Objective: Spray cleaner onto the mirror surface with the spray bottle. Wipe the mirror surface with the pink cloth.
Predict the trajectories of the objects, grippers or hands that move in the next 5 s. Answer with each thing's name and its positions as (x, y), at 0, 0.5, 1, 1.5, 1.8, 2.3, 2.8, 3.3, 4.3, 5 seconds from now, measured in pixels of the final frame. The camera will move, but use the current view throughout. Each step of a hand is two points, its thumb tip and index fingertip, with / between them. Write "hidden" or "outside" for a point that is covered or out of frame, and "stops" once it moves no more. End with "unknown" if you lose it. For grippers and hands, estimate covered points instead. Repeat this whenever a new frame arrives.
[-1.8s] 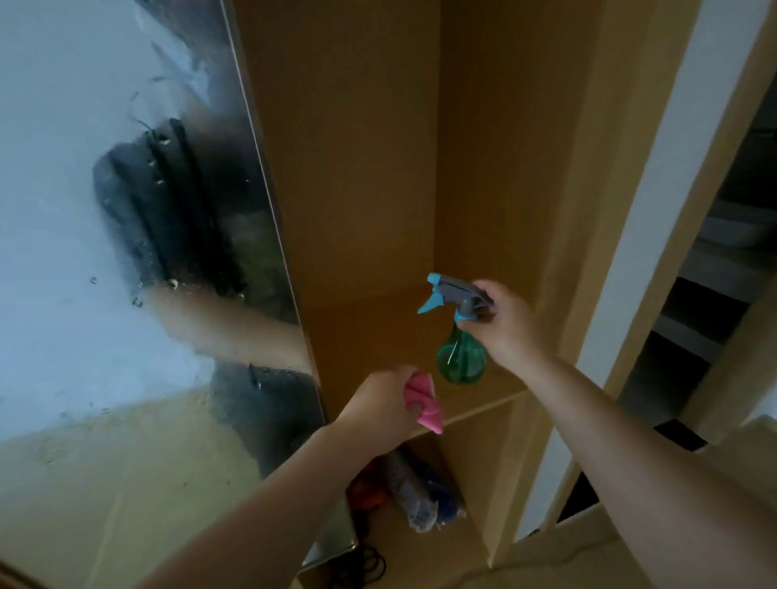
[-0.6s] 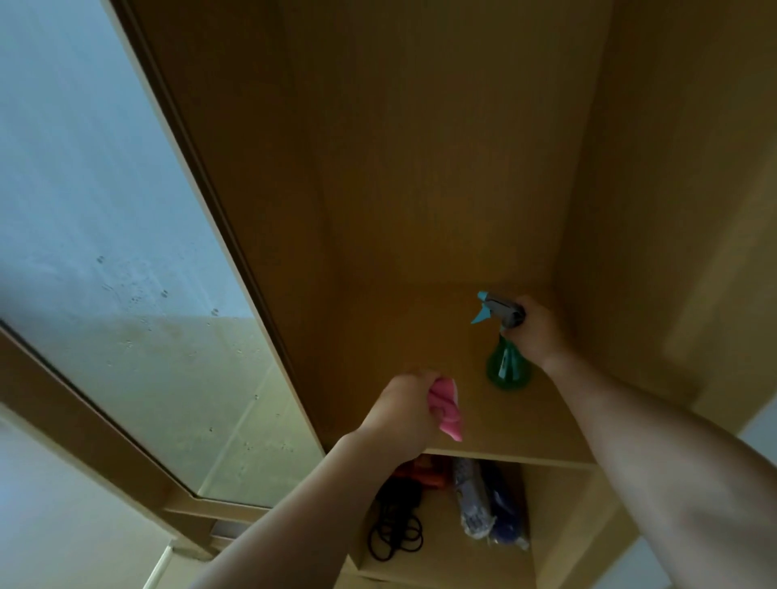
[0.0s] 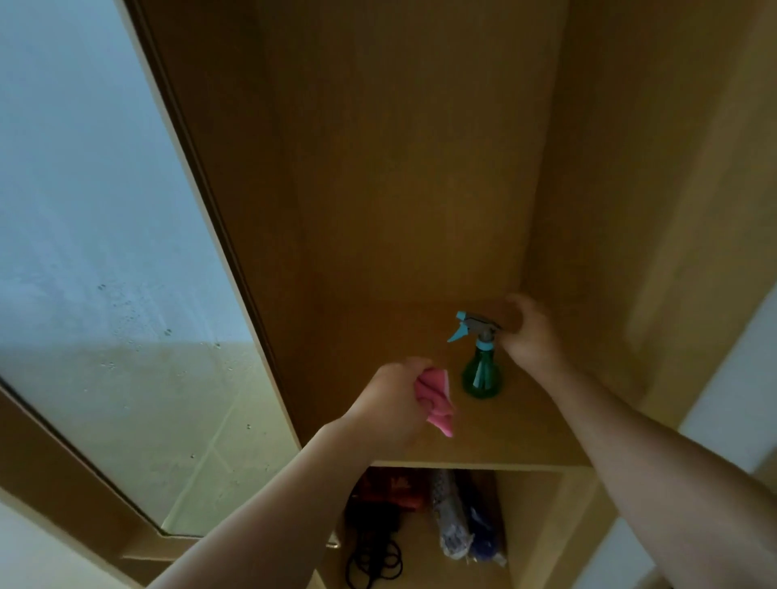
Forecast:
pink cloth: (435, 400) (359, 412) (48, 398) outside outside outside outside outside outside outside
left hand: (429, 404)/(444, 384) (334, 400)/(358, 353) (71, 299)/(84, 304) outside outside outside outside outside outside outside
right hand: (492, 331)/(501, 298) (377, 365)/(371, 351) outside/(73, 346) outside outside unknown

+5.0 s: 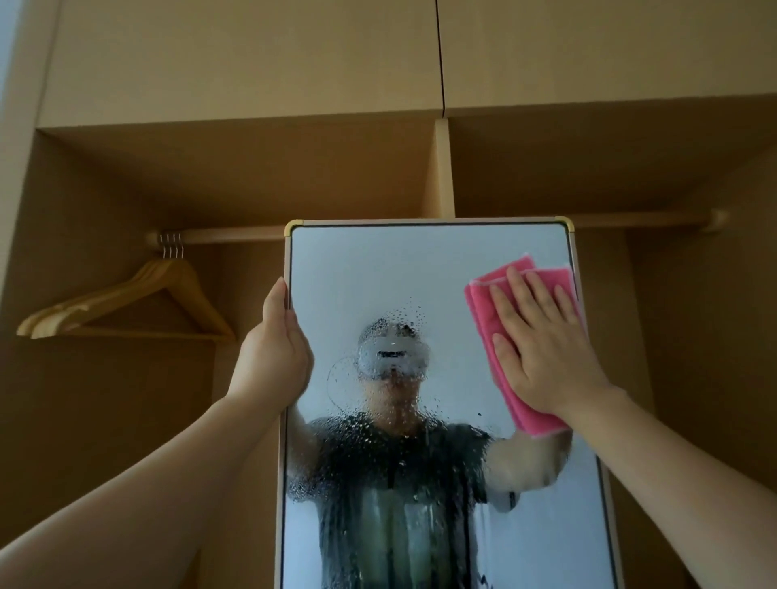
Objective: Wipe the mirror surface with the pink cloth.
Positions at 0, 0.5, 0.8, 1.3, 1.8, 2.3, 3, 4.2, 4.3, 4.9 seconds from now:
pink cloth: (527, 345) (531, 282) (527, 347) (505, 409) (485, 307) (473, 293) (446, 420) (410, 289) (408, 297) (387, 413)
right hand: (494, 330)/(496, 285) (500, 257)/(508, 217) (491, 330)/(499, 286) (468, 401)/(469, 352) (455, 289)/(454, 248) (441, 278)/(443, 236) (406, 421)/(404, 367) (374, 279)/(372, 237) (370, 287)/(369, 247) (342, 413)/(342, 358)

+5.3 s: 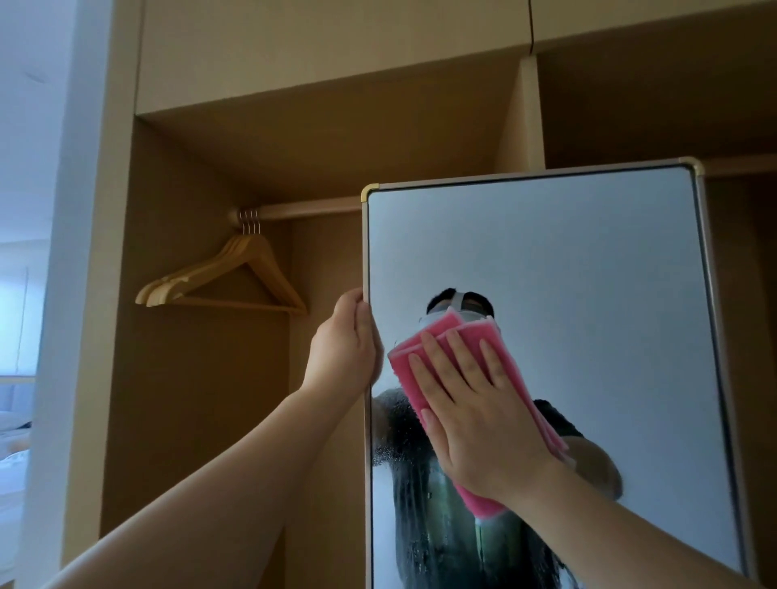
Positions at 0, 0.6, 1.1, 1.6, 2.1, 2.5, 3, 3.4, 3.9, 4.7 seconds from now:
pink cloth: (471, 409) (421, 265) (422, 311) (417, 399) (416, 398) (418, 397) (418, 400) (416, 460) outside (452, 503)
left hand: (361, 298)/(369, 293) (363, 326)/(375, 328) (360, 337)/(376, 333) (354, 369)/(373, 364) (352, 481)/(376, 433) (343, 582)/(382, 531) outside/(380, 567) outside/(380, 571) outside/(383, 573) outside/(382, 584)
right hand: (423, 408)/(416, 350) (379, 253)/(374, 209) (375, 304)/(379, 255) (369, 392)/(382, 333) (386, 402)/(379, 349) (384, 400)/(383, 344) (373, 406)/(379, 347) (369, 461)/(382, 401) outside/(384, 535) (408, 500)/(415, 435)

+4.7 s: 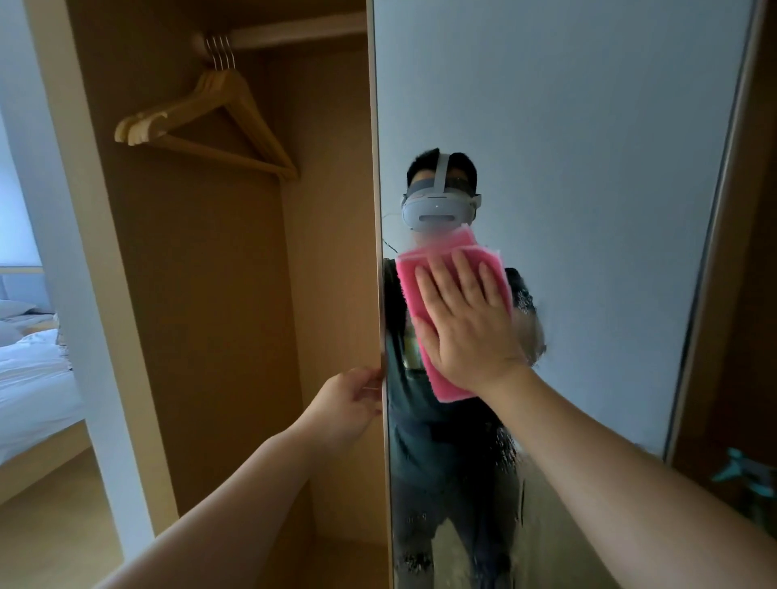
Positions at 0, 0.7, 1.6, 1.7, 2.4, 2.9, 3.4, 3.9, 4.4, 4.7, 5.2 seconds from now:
pink cloth: (456, 313) (478, 299) (497, 407) (501, 395) (573, 278) (588, 400) (595, 407) (664, 255) (658, 288) (639, 399) (630, 436)
left hand: (372, 398)/(395, 377) (379, 376)/(389, 385) (383, 377)/(388, 387) (383, 376)/(389, 387) (380, 379)/(386, 385) (379, 381)/(387, 386) (377, 385)/(388, 395) (378, 383)/(386, 391) (377, 381)/(387, 384) (378, 385)/(392, 378) (378, 388)/(396, 374)
right hand: (418, 314)/(424, 261) (444, 298)/(446, 247) (473, 417)/(459, 371) (481, 406)/(465, 360) (540, 279)/(541, 229) (545, 410)/(552, 357) (563, 416)/(560, 364) (611, 249)/(632, 191) (605, 285)/(626, 231) (587, 405)/(605, 350) (582, 445)/(594, 392)

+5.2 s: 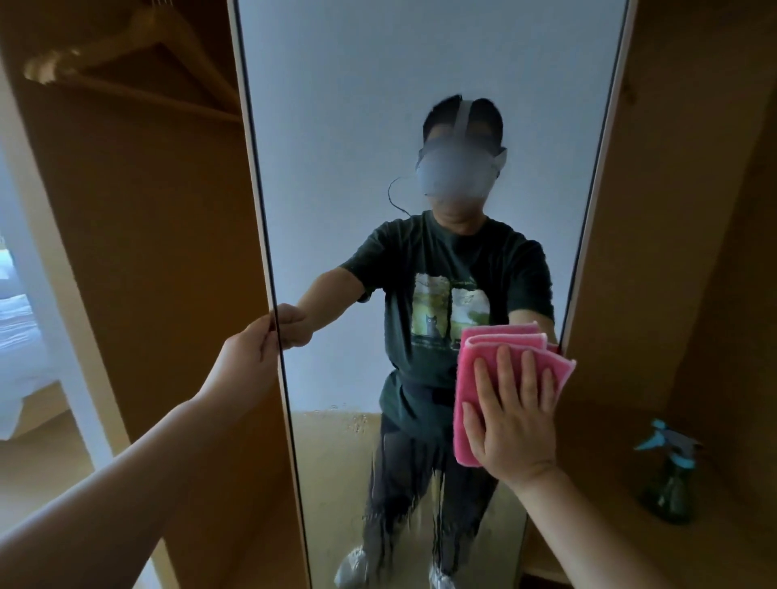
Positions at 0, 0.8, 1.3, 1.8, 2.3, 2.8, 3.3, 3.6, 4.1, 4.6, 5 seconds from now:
pink cloth: (510, 393) (505, 400) (506, 398) (506, 398) (501, 474) (489, 522) (480, 483) (478, 424) (473, 401) (434, 477) (422, 519)
left hand: (269, 332)/(293, 322) (280, 380)/(301, 394) (289, 426)/(305, 445) (290, 435)/(297, 465) (293, 459)/(310, 474) (294, 468)/(313, 474) (291, 467)/(310, 480) (291, 466)/(309, 482) (291, 462)/(307, 483) (289, 467)/(303, 492) (289, 468)/(301, 494)
right hand: (466, 400)/(483, 350) (467, 384)/(489, 344) (466, 385)/(487, 341) (468, 390)/(487, 345) (469, 466)/(490, 421) (458, 508)/(477, 468) (451, 474)/(459, 432) (447, 417)/(453, 374) (437, 396)/(444, 353) (407, 477)/(406, 437) (396, 514)/(390, 481)

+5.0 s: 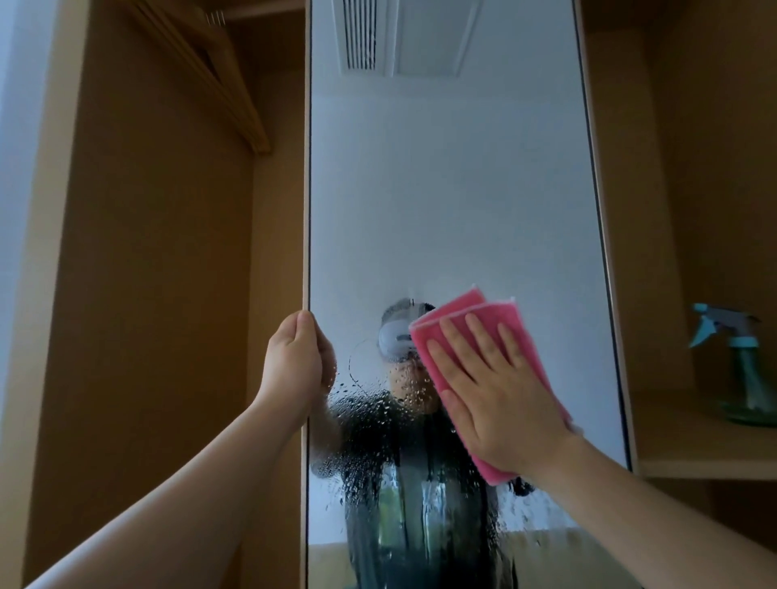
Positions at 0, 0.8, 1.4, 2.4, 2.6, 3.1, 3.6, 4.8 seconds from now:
pink cloth: (483, 383) (449, 222) (433, 251) (412, 395) (411, 347) (369, 233) (366, 292) (366, 401)
left hand: (301, 314)/(317, 343) (303, 316)/(322, 342) (302, 320)/(323, 340) (305, 319)/(320, 340) (303, 318)/(321, 346) (302, 320)/(317, 344) (303, 319)/(317, 340) (299, 489)/(314, 529)
right hand: (445, 389)/(433, 337) (414, 211)/(410, 169) (395, 252)/(391, 211) (372, 405)/(356, 355) (372, 349)/(361, 306) (326, 226)/(320, 185) (320, 292)/(319, 255) (334, 411)/(325, 363)

